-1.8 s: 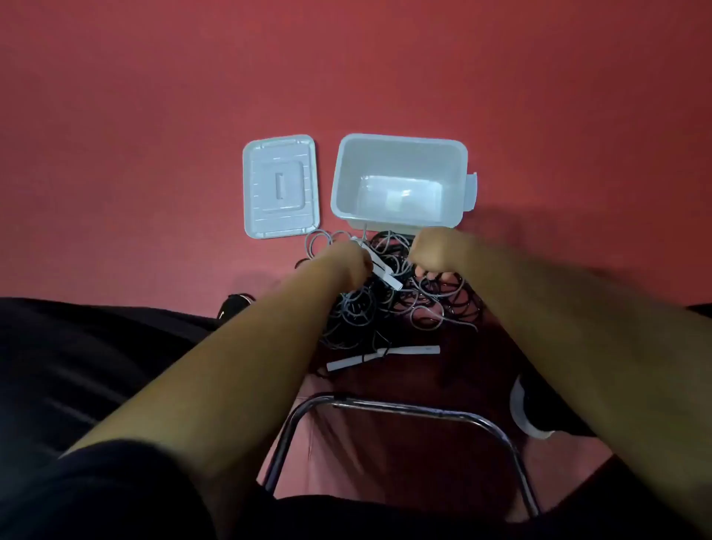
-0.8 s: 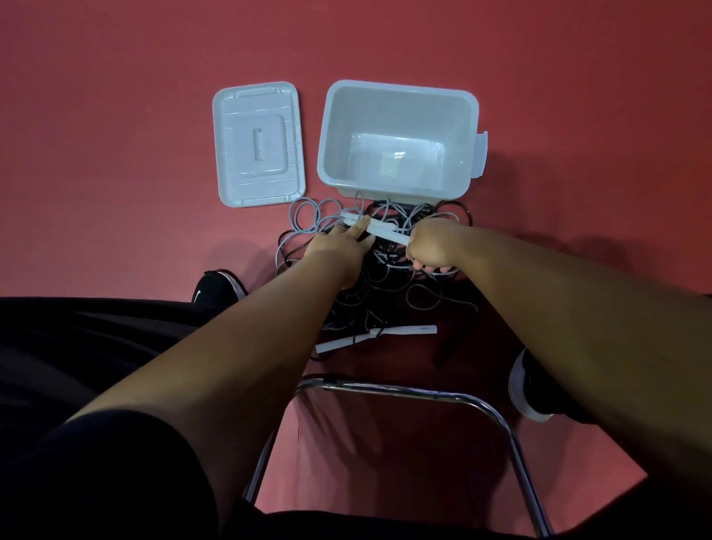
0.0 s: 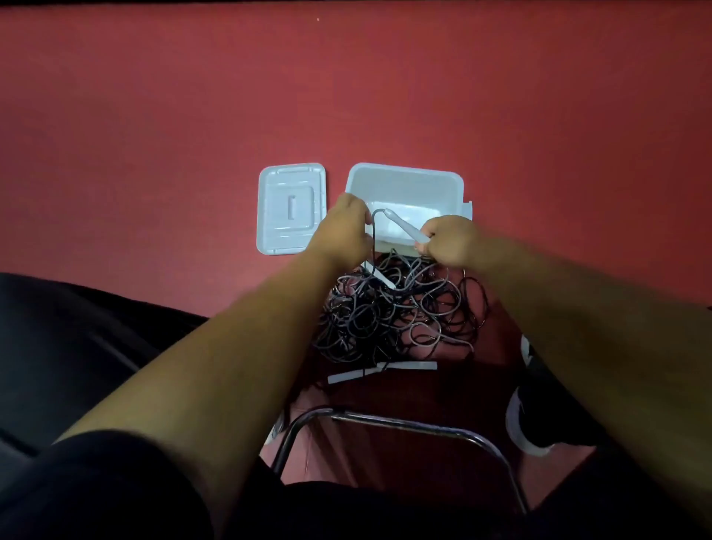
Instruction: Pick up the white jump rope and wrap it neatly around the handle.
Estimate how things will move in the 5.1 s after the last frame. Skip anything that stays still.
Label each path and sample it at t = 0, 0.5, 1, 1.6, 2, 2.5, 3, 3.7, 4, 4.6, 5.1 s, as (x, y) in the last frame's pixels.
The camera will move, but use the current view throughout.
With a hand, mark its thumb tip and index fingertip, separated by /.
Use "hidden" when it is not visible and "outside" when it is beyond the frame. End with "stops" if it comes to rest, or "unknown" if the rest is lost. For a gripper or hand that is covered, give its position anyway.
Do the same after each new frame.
jump rope with white handles and gray cord: (409, 229) (483, 12) hidden hidden (449, 34) (448, 50) (519, 7) (432, 87) (473, 33) (562, 2) (515, 78)
left hand: (360, 236)/(367, 222) (387, 211)/(399, 197) outside unknown
right hand: (422, 247)/(429, 249) (520, 50)/(523, 74) unknown

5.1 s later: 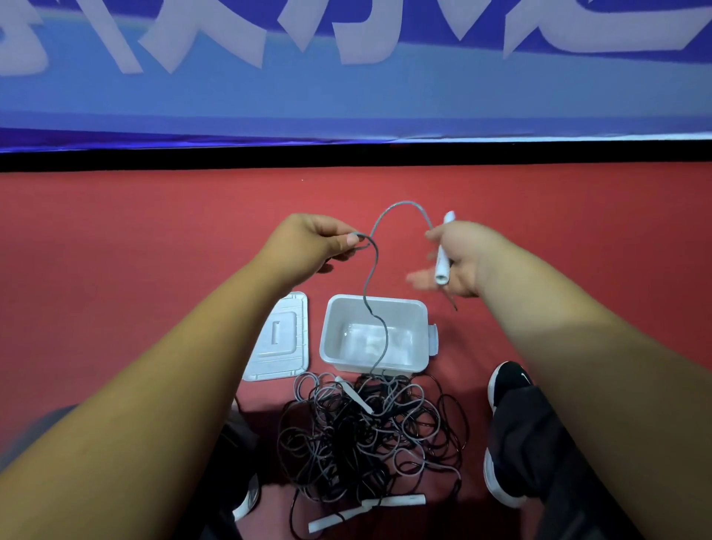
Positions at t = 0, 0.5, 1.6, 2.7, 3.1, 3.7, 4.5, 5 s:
jump rope with white handles and gray cord: (445, 249) (398, 260) (450, 245) (471, 200) (447, 264) (433, 210) (429, 272) (430, 222)
left hand: (353, 241)/(359, 241) (310, 218)/(334, 210) (393, 273)/(402, 279) (407, 305)/(434, 299) (379, 223)/(398, 225) (335, 209)/(366, 239) (355, 206)/(370, 203) (339, 270)/(372, 261)
right hand: (424, 241)/(426, 244) (370, 254)/(367, 265) (422, 232)/(418, 253) (445, 173)/(434, 181) (413, 251)/(409, 272) (402, 191)/(394, 196) (396, 271)/(384, 275) (394, 209)/(388, 212)

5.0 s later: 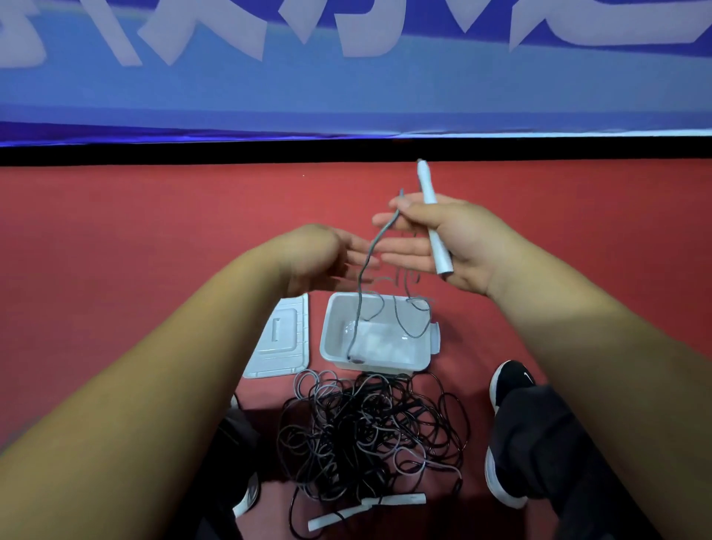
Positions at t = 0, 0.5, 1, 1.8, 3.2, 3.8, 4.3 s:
jump rope with white handles and gray cord: (434, 219) (460, 223) (397, 279) (401, 269) (397, 252) (381, 250) (418, 193)
left hand: (339, 268)/(374, 259) (374, 257)/(393, 264) (300, 204)/(313, 205) (362, 235)/(372, 235) (363, 199)/(367, 217) (373, 209)/(358, 218) (385, 250)/(405, 247)
right hand: (396, 206)/(390, 208) (431, 203)/(416, 209) (372, 252)/(361, 287) (365, 258)/(369, 278) (376, 229)/(370, 264) (355, 270)/(354, 263) (393, 201)/(379, 199)

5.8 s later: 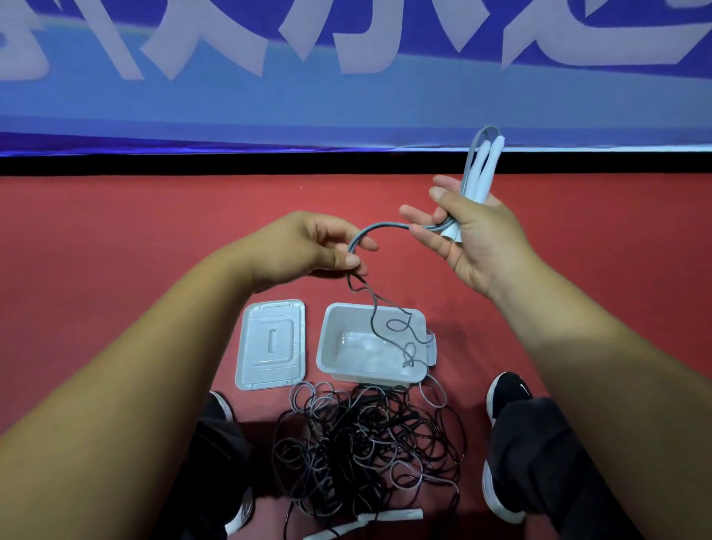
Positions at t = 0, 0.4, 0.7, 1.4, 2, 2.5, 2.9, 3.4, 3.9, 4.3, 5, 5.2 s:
jump rope with white handles and gray cord: (473, 191) (470, 191) (435, 210) (355, 326) (388, 272) (392, 261) (406, 230) (422, 226) (435, 218) (418, 218) stops
left hand: (351, 265)/(369, 249) (346, 269)/(349, 268) (333, 250)/(335, 249) (367, 266)/(378, 255) (353, 254)/(359, 241) (336, 247)/(328, 253) (355, 246)/(346, 253) (342, 250)/(384, 229) (359, 259)/(381, 250) (335, 258)/(356, 244) (332, 227)/(354, 243) (344, 231)/(353, 239)
right hand: (432, 194)/(434, 184) (440, 197)/(432, 189) (408, 220)/(403, 227) (354, 366)/(347, 371) (372, 291)/(369, 292) (389, 288)/(379, 287) (389, 247)/(392, 244) (412, 218)/(412, 238) (426, 218)/(425, 231) (406, 222)/(418, 231) (403, 223)/(379, 246) (404, 217)/(377, 246)

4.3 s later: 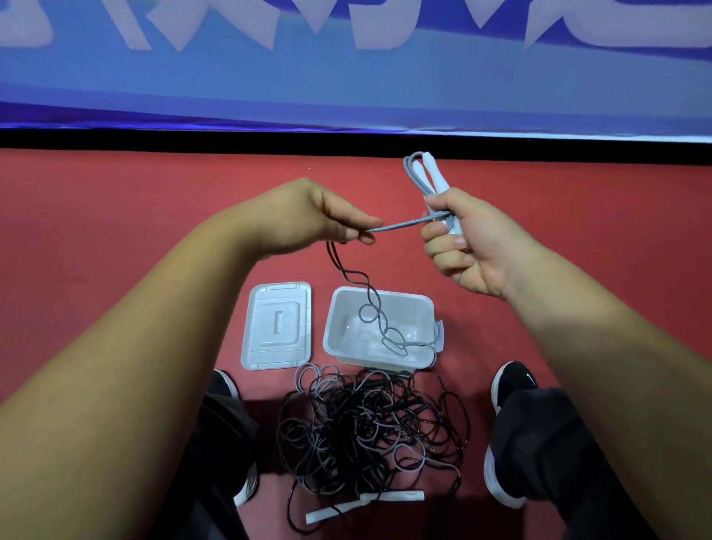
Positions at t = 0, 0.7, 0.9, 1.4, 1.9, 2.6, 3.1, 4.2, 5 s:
jump rope with white handles and gray cord: (439, 198) (435, 203) (435, 199) (390, 233) (367, 285) (372, 284) (400, 244) hidden (437, 171)
left hand: (351, 237)/(373, 223) (349, 204)/(372, 221) (361, 209)/(370, 218) (359, 245)/(370, 237) (364, 253)/(377, 246) (378, 247)/(388, 246) (358, 261)/(353, 249) unknown
right hand: (426, 202)/(438, 212) (423, 203)/(395, 227) (425, 196)/(394, 227) (395, 261)/(366, 279) (385, 328)/(381, 324) (361, 309)/(342, 316) (389, 212)/(379, 254) unknown

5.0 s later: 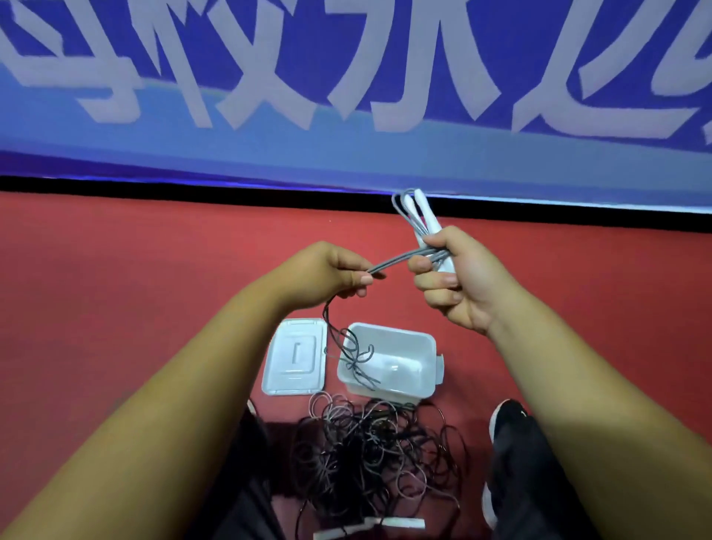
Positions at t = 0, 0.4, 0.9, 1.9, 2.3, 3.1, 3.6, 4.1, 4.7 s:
jump rope with white handles and gray cord: (429, 234) (419, 246) (422, 250) (419, 257) (397, 274) (378, 321) (404, 285) (410, 276) (413, 270)
left hand: (365, 280)/(376, 276) (360, 267)/(369, 268) (361, 266)/(369, 270) (364, 279)/(371, 282) (370, 279)/(376, 276) (381, 285)/(395, 274) (363, 279)/(374, 278) (377, 282)/(370, 288) (362, 297)/(370, 289)
right hand: (420, 245)/(427, 251) (407, 248)/(408, 252) (408, 248)/(410, 252) (409, 261)/(411, 264) (395, 286)/(374, 293) (384, 343)/(384, 344) (390, 298)/(384, 295) (405, 257)/(395, 285) (405, 273)/(402, 275)

